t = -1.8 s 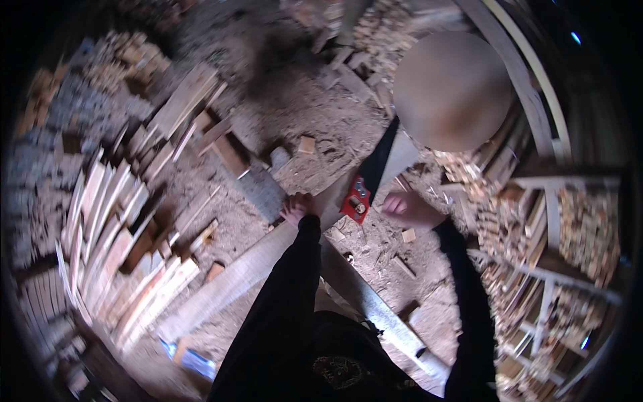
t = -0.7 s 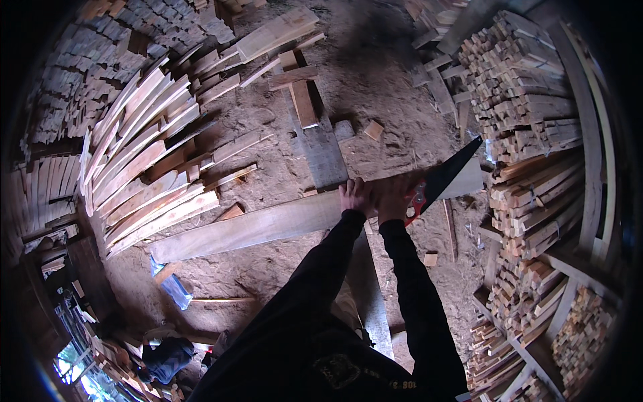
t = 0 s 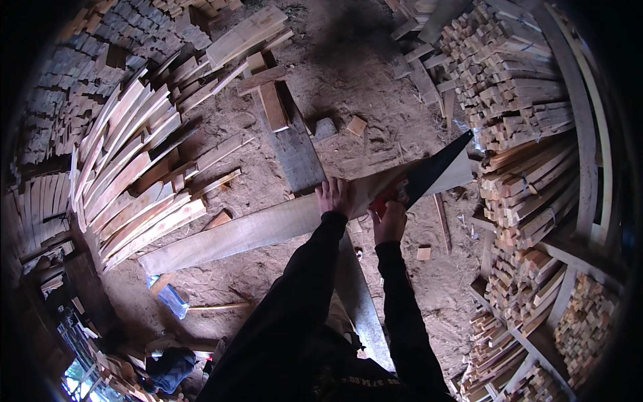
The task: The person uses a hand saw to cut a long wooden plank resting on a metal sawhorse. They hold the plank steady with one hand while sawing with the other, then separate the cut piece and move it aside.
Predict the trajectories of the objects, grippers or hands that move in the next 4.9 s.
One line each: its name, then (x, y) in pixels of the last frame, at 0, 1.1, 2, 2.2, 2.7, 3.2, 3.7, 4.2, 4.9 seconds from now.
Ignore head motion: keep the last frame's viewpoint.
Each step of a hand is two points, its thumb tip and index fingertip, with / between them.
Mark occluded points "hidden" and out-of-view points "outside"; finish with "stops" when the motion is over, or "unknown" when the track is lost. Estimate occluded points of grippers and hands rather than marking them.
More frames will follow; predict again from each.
hand saw with red handle: (422, 176) (369, 202) (362, 178) (367, 205) (372, 212) (372, 201) stops
right hand: (370, 211)/(388, 203) (376, 239)/(382, 243) (363, 222)/(370, 232) (367, 260)/(381, 268) (376, 262)/(383, 268) (375, 256)/(383, 261) (373, 242)/(379, 247) (372, 242)/(379, 247) (373, 249)/(381, 252)

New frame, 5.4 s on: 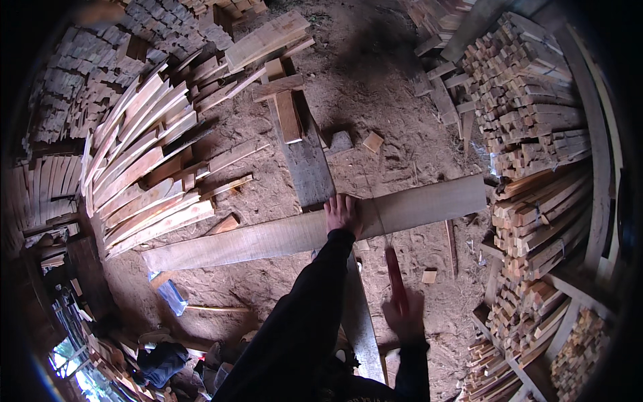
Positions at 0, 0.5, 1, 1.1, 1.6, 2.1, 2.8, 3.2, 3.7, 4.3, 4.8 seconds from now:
hand saw with red handle: (387, 241) (388, 247) (376, 223) (390, 268) (392, 265) (388, 252) (387, 246) (392, 270) (389, 258) (389, 255) (385, 240)
right hand: (385, 300)/(393, 303) (386, 308)/(394, 313) (372, 279)/(380, 282) (383, 323)/(387, 303) (386, 327)/(392, 330) (383, 313)/(390, 318) (382, 306)/(387, 311) (386, 336)/(391, 320) (380, 321)/(386, 320) (385, 317)/(393, 321) (382, 298)/(389, 303)

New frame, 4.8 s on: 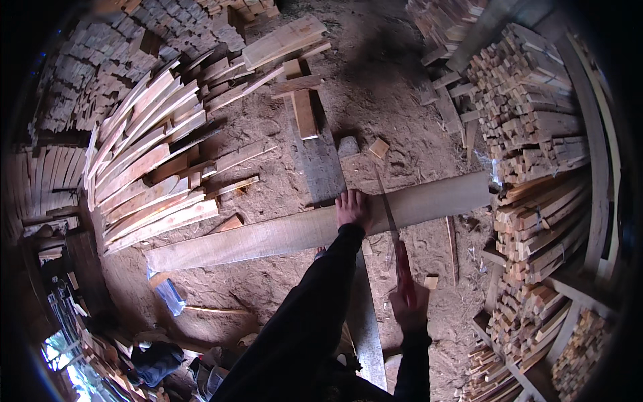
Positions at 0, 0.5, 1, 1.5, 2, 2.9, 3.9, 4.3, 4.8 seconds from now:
hand saw with red handle: (396, 235) (392, 231) (394, 240) (395, 241) (395, 234) (394, 242) (394, 257) (391, 212) (391, 218)
right hand: (392, 292)/(399, 297) (385, 282)/(392, 290) (389, 296)/(395, 302) (384, 295)/(393, 305) (389, 279)/(392, 289) (385, 291)/(387, 292) (388, 297)/(389, 308) (388, 249)/(389, 261) (379, 264)/(384, 276)

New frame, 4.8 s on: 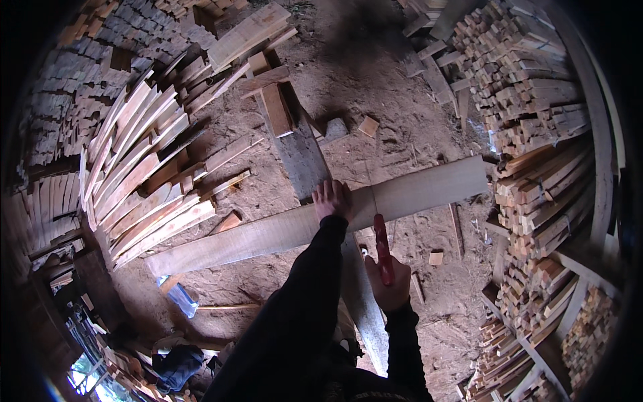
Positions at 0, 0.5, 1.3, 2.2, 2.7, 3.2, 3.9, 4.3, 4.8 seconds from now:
hand saw with red handle: (377, 212) (374, 186) (383, 223) (394, 258) (395, 260) (393, 253) (389, 246) (394, 263) (395, 268)
right hand: (368, 262)/(375, 273) (374, 231)/(380, 241) (385, 277)/(389, 279) (394, 305)/(395, 288) (392, 311)/(397, 312) (393, 304)/(398, 311) (386, 301)/(390, 299) (392, 316)/(398, 324) (393, 322)/(398, 327)

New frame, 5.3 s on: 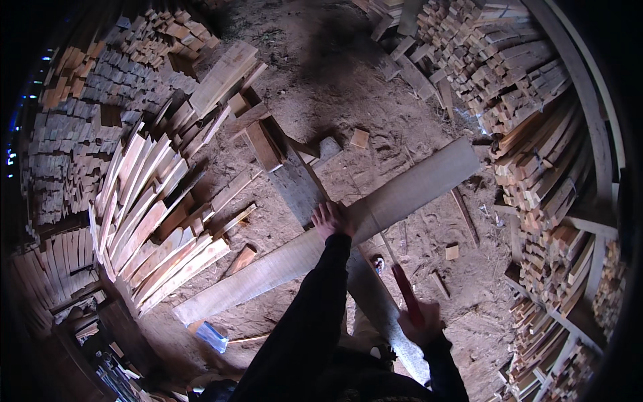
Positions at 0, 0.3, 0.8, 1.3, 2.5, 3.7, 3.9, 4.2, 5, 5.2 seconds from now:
hand saw with red handle: (392, 258) (364, 189) (370, 200) (373, 207) (370, 203) (394, 250) (397, 251) (384, 232) (402, 265) (368, 196)
right hand: (400, 316)/(402, 294) (374, 240)/(382, 242) (378, 244)/(387, 250) (384, 251)/(391, 256) (379, 249)/(387, 254) (402, 304)/(410, 309) (404, 306)/(413, 311) (393, 284)/(401, 289) (406, 315)/(411, 312) (377, 236)/(385, 242)

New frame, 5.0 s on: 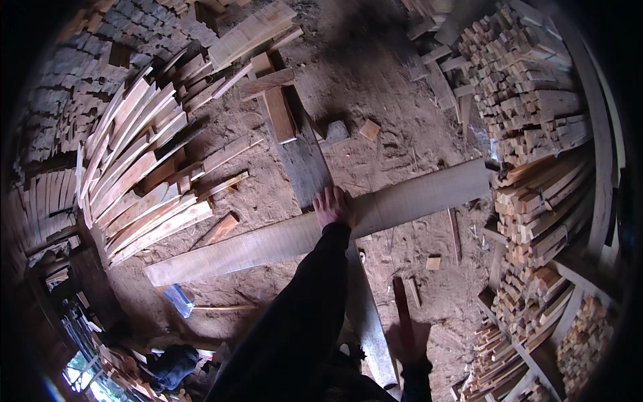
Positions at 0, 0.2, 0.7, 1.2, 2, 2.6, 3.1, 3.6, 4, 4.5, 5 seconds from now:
hand saw with red handle: (395, 268) (376, 191) (376, 186) (378, 208) (380, 207) (393, 260) (381, 217) (373, 187) (388, 246) (398, 279) (405, 271)
right hand: (390, 319)/(395, 317) (377, 234)/(384, 242) (376, 230)/(383, 236) (376, 257)/(380, 259) (384, 263)/(390, 270) (389, 321)/(394, 326) (381, 268)/(387, 275) (373, 233)/(380, 240) (387, 298)/(391, 302) (393, 334)/(397, 334) (403, 327)/(409, 339)

